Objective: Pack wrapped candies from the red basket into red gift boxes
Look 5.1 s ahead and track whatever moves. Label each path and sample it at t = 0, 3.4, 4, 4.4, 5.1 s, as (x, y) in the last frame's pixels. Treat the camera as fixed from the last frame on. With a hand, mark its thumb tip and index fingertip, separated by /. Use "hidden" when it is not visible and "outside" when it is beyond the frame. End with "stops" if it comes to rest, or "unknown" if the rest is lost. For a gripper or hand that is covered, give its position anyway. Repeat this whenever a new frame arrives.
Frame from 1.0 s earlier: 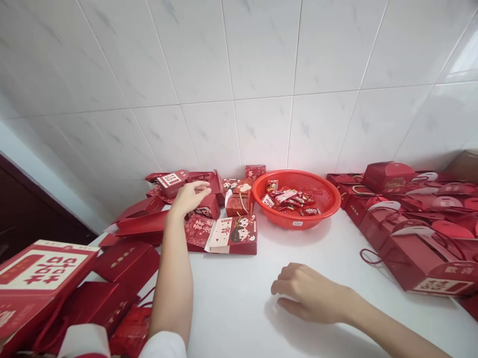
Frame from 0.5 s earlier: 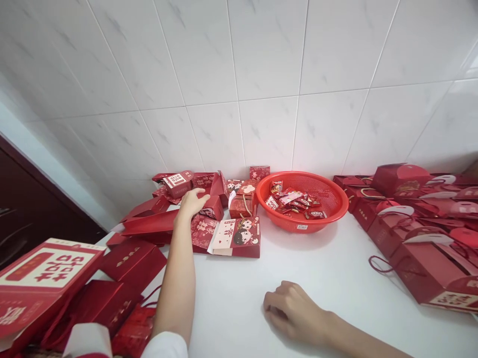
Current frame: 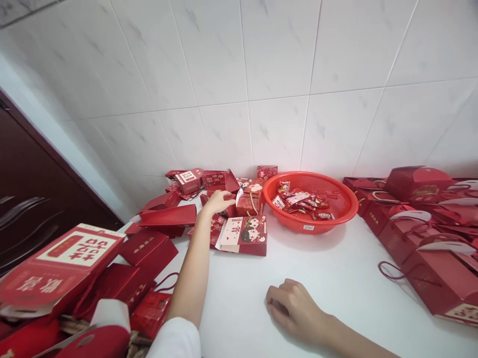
red gift box with rope handles: (189, 181) (200, 160) (331, 252) (314, 262) (293, 257)
left hand: (232, 201)/(231, 195) (191, 145)/(187, 142) (322, 214)/(329, 217) (319, 240)/(320, 229) (286, 244)/(293, 230)
right hand: (274, 304)/(271, 311) (272, 308)/(269, 309) (349, 227)/(338, 230) (321, 254)/(332, 264) (321, 265)/(335, 272)

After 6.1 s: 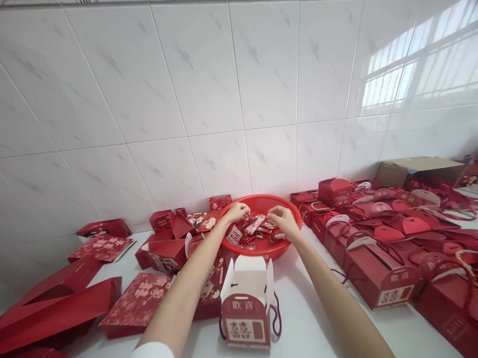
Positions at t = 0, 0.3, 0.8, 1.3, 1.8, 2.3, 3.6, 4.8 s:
long pink candy packet: (255, 225) (255, 225) (266, 228) (272, 233) (267, 207) (282, 213) (285, 204) (280, 212)
red candy packet with white emblem: hidden hidden hidden hidden hidden hidden (263, 208) (249, 234)
left hand: (252, 212)/(250, 217) (252, 230)/(254, 222) (259, 227)/(253, 233) (259, 239)/(269, 230) (267, 211)/(265, 218) (267, 208)/(253, 219) (260, 211)/(249, 222) (246, 241)/(249, 249)
right hand: (268, 215)/(269, 215) (267, 214)/(269, 212) (272, 212)/(273, 208) (272, 214)/(274, 210) (264, 212)/(266, 210) (274, 200)/(277, 204) (279, 193)/(282, 196) (265, 204)/(269, 200)

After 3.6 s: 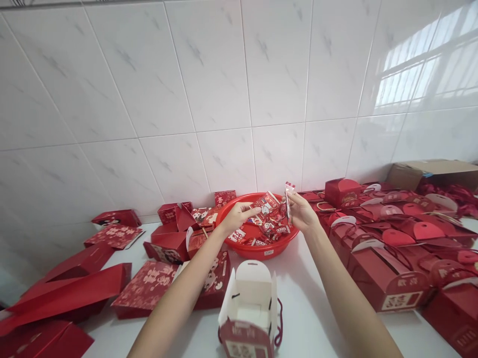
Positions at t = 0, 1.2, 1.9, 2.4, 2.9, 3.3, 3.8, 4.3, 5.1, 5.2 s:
red gift box with rope handles: (249, 316) (249, 316) (249, 316) (249, 316) (249, 316) (249, 316) (249, 316) (249, 320) (259, 304) (259, 305)
long pink candy packet: (289, 203) (281, 211) (278, 238) (278, 248) (298, 230) (271, 255) (283, 240) (288, 233) (260, 252) (260, 264)
red candy packet with white emblem: (267, 205) (252, 229) (239, 218) (239, 235) (234, 242) (231, 254) (240, 237) (246, 306) stops
left hand: (264, 208)/(253, 219) (249, 236)/(251, 244) (232, 227)/(235, 213) (231, 236)/(228, 219) (227, 232)/(227, 215) (237, 230)/(238, 219) (241, 238)/(241, 253) (236, 290)/(226, 292) (245, 319)/(252, 281) (244, 320)/(254, 278)
right hand: (284, 191)/(287, 194) (270, 200)/(273, 197) (258, 211)/(255, 224) (251, 237)/(271, 253) (273, 211)/(269, 233) (244, 238)/(256, 245) (255, 221)/(263, 227) (259, 209)/(263, 226) (253, 244)/(252, 238) (255, 250)/(249, 241)

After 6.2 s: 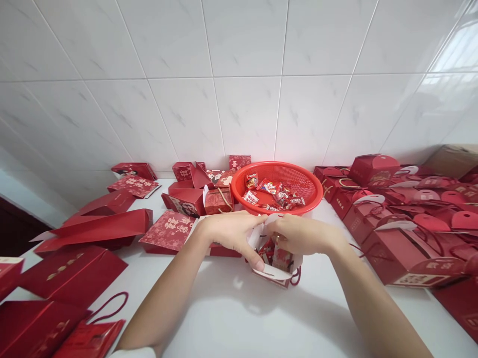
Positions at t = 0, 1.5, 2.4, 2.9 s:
red gift box with rope handles: (275, 261) (274, 256) (269, 251) (267, 249)
left hand: (263, 272)/(270, 232) (272, 251)/(276, 225) (267, 254)/(263, 235) (273, 235)/(274, 218)
right hand: (285, 241)/(277, 247) (290, 238)/(287, 231) (293, 258)/(295, 254) (279, 213)/(274, 210)

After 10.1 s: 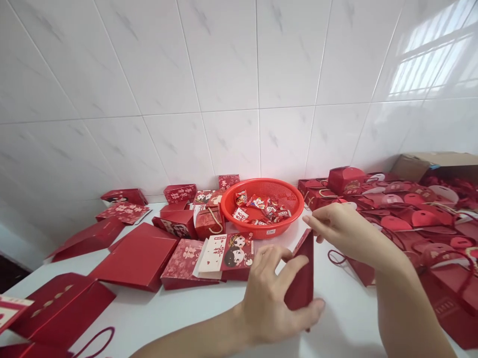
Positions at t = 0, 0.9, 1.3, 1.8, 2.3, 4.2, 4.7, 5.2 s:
red floral gift box with gold characters: (300, 276) (284, 264) (279, 271) stops
left hand: (315, 294)/(308, 263) (283, 255)/(288, 263) (277, 248)/(278, 248) (255, 209)/(257, 206) (252, 226)/(257, 216) (260, 221)/(267, 210) (258, 210)/(265, 199) (262, 197)/(263, 194)
right hand: (300, 215)/(330, 235) (293, 241)/(301, 250) (286, 238)/(297, 242) (274, 203)/(276, 209) (270, 207)/(269, 207) (275, 188)/(281, 193) (274, 193)/(279, 191) (270, 195)/(278, 193)

